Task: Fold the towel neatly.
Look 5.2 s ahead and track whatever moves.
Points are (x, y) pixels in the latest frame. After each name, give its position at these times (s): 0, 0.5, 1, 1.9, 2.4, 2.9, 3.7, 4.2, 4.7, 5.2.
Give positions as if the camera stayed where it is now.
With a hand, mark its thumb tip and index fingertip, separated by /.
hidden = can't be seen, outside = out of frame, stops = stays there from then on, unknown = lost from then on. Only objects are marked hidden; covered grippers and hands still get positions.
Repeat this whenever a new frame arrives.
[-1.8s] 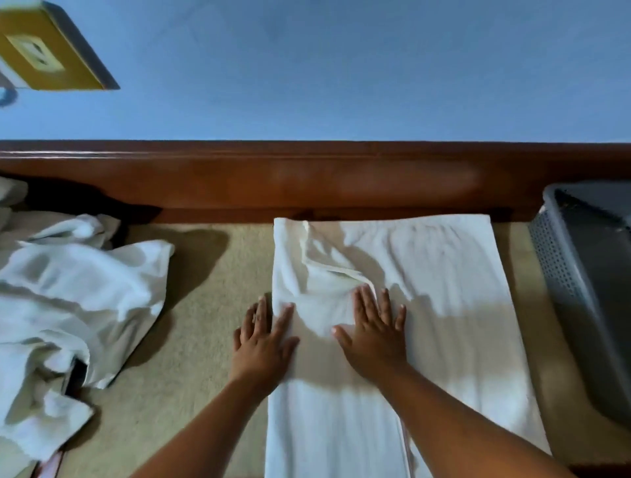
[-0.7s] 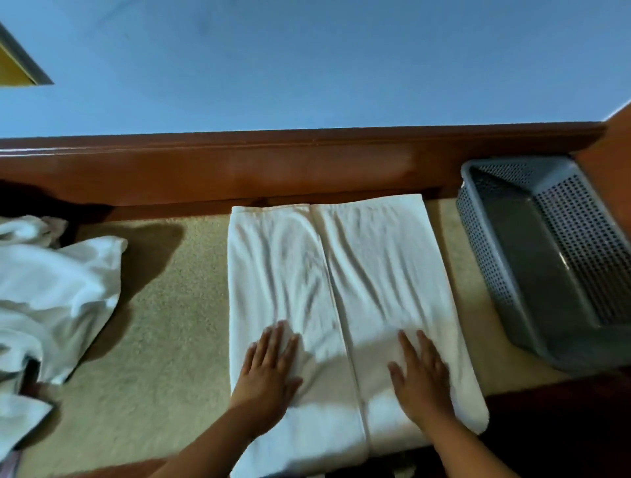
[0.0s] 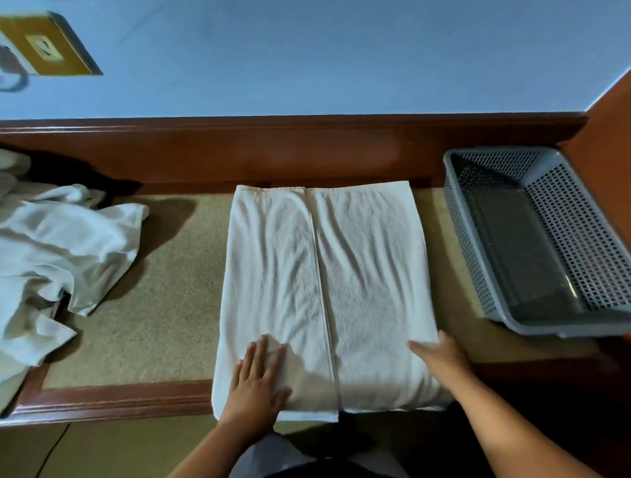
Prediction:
white hotel towel with gold lettering: (325, 315) (309, 325) (273, 320) (283, 314) (276, 305) (274, 296) (280, 288) (271, 318) (258, 379) (264, 396)
left hand: (287, 383)/(280, 341) (239, 389)/(245, 362) (226, 391)/(225, 356) (223, 433)/(241, 387) (237, 395)/(232, 361) (249, 249)/(251, 238) (243, 207)/(229, 211) (241, 390)/(227, 377) (217, 477)/(221, 472) outside
right hand: (407, 346)/(433, 337) (373, 377)/(379, 361) (267, 453)/(271, 433) (331, 450)/(335, 446) (300, 391)/(310, 366) (278, 317)/(293, 285) (307, 223)/(328, 210) (304, 379)/(315, 376) outside outside

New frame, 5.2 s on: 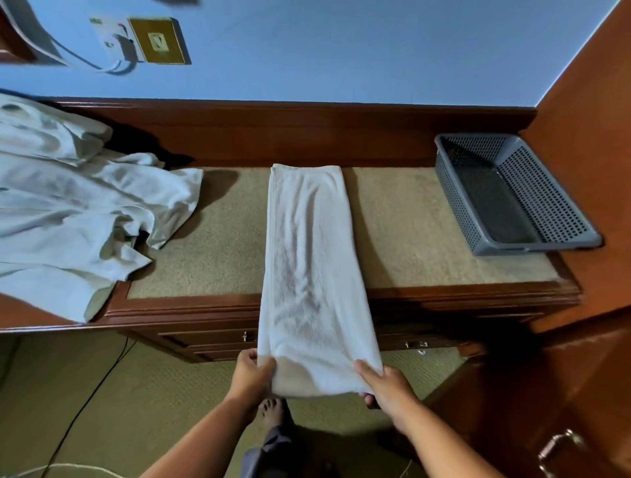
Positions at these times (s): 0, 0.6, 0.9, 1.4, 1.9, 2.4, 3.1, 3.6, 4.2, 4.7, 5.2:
white hotel towel with gold lettering: (314, 286) (325, 337) (328, 359) (339, 383) (338, 334) (326, 231) (312, 243) (313, 246) (299, 169) (280, 207) (282, 219)
left hand: (273, 359)/(264, 356) (274, 434)/(301, 417) (268, 463)/(299, 447) (300, 456)/(301, 454) (246, 351)/(288, 362) (269, 218)/(292, 196) (282, 203)/(282, 215) (280, 199)/(272, 205) (273, 137)/(270, 138) (244, 256)/(247, 235) (249, 243)/(245, 250)
right hand: (358, 363)/(359, 379) (383, 421)/(379, 442) (390, 447)/(387, 454) (422, 451)/(410, 433) (429, 361)/(404, 344) (395, 178)/(375, 188) (339, 208)/(338, 203) (344, 210)/(349, 207) (331, 141)/(336, 146) (322, 257)/(318, 240) (315, 247)/(319, 249)

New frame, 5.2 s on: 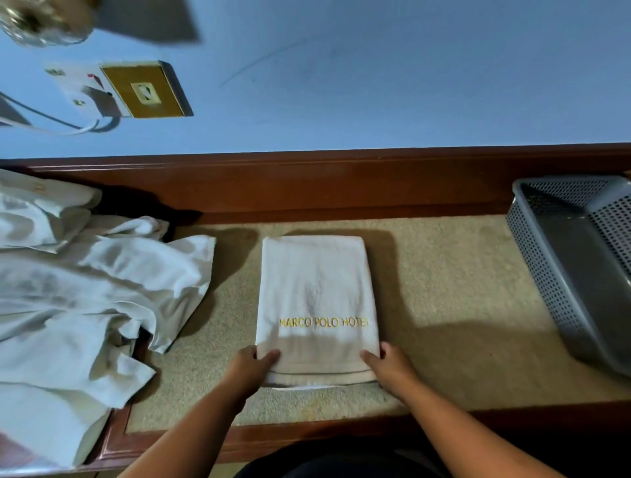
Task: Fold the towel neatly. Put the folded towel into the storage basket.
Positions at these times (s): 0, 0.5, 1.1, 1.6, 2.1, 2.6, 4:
white hotel towel with gold lettering: (317, 310) (316, 309) (416, 317) outside outside (616, 272) outside
left hand: (277, 352)/(272, 358) (284, 343)/(262, 350) (349, 304)/(360, 301) outside outside (630, 305)/(614, 302) (396, 309)/(400, 305)
right hand: (362, 354)/(366, 351) (340, 350)/(363, 346) (449, 314)/(436, 306) outside outside outside (500, 339)/(496, 323)

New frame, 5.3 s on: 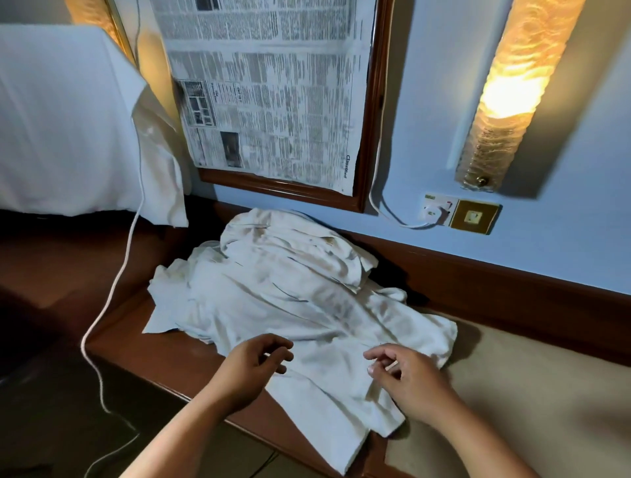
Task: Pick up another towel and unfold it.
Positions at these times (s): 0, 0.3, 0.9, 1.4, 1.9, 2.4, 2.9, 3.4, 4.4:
white hotel towel with gold lettering: (296, 244) (296, 244) (283, 236) (273, 227) (282, 236) (300, 243) (393, 278) (471, 379) hidden
left hand: (284, 349)/(291, 348) (257, 311)/(265, 309) (242, 243)/(247, 243) (276, 249)/(290, 240) (235, 211)/(244, 201) (282, 191)/(280, 176) (316, 297)/(319, 255) (390, 245)/(405, 223) outside
right hand: (369, 365)/(364, 358) (341, 294)/(336, 289) (332, 242)/(342, 233) (270, 238)/(270, 237) (311, 223)/(318, 221) (328, 182)/(317, 183) (445, 199)/(423, 191) (604, 372)/(601, 341) unknown

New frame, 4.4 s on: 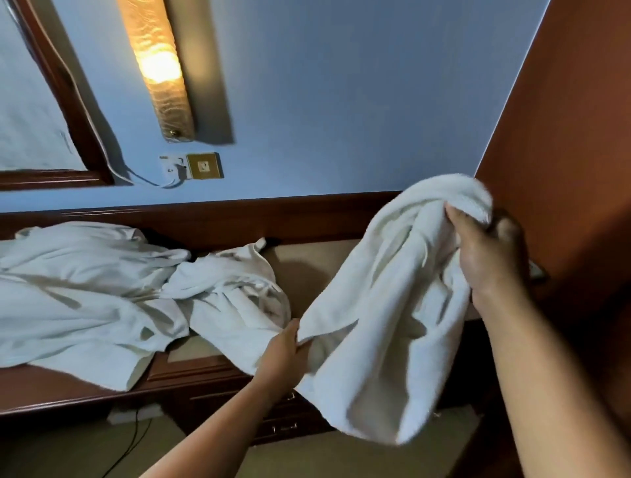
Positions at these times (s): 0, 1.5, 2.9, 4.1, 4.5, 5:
white hotel towel with gold lettering: (394, 315) (314, 299) (278, 229) (332, 296) (324, 357) (183, 437)
crumpled white cloth: (235, 301) (241, 284) (83, 249) (41, 259) stops
left hand: (315, 334)/(313, 327) (256, 283)/(267, 269) (55, 224)/(83, 204) (268, 378)/(279, 357) (291, 415)/(295, 394) (119, 403)/(144, 382)
right hand: (450, 201)/(453, 207) (324, 270)/(342, 272) (122, 238)/(119, 218) (331, 344)/(331, 349) (301, 376)/(296, 376) outside/(208, 413)

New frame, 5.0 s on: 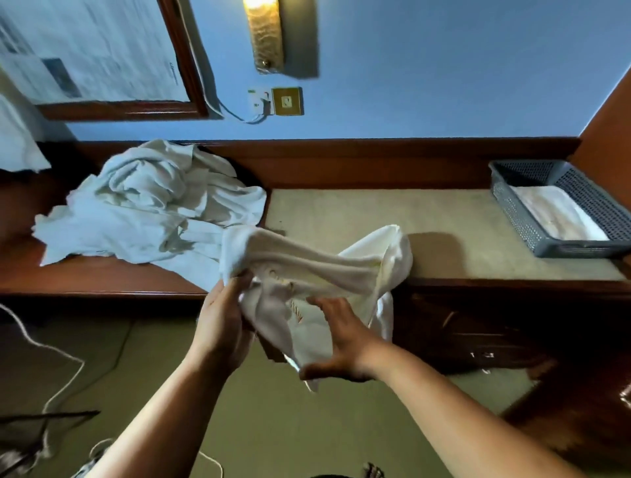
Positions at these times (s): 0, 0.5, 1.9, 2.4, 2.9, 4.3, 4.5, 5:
white hotel towel with gold lettering: (315, 291) (165, 397) (407, 273) (408, 267) (415, 271) (419, 301) (418, 303) (453, 312)
left hand: (252, 272)/(265, 264) (186, 287)/(194, 276) (283, 218)/(283, 209) (359, 182)/(358, 188) (392, 241)/(380, 250) (410, 223)/(397, 244) (408, 230)/(391, 245) (331, 314)/(329, 322)
right hand: (298, 376)/(307, 300) (211, 340)/(213, 328) (472, 169)/(469, 197) (407, 239)/(416, 212) (460, 189)/(444, 203) (417, 255)/(423, 254) (442, 229)/(430, 235) (517, 179)/(522, 187)

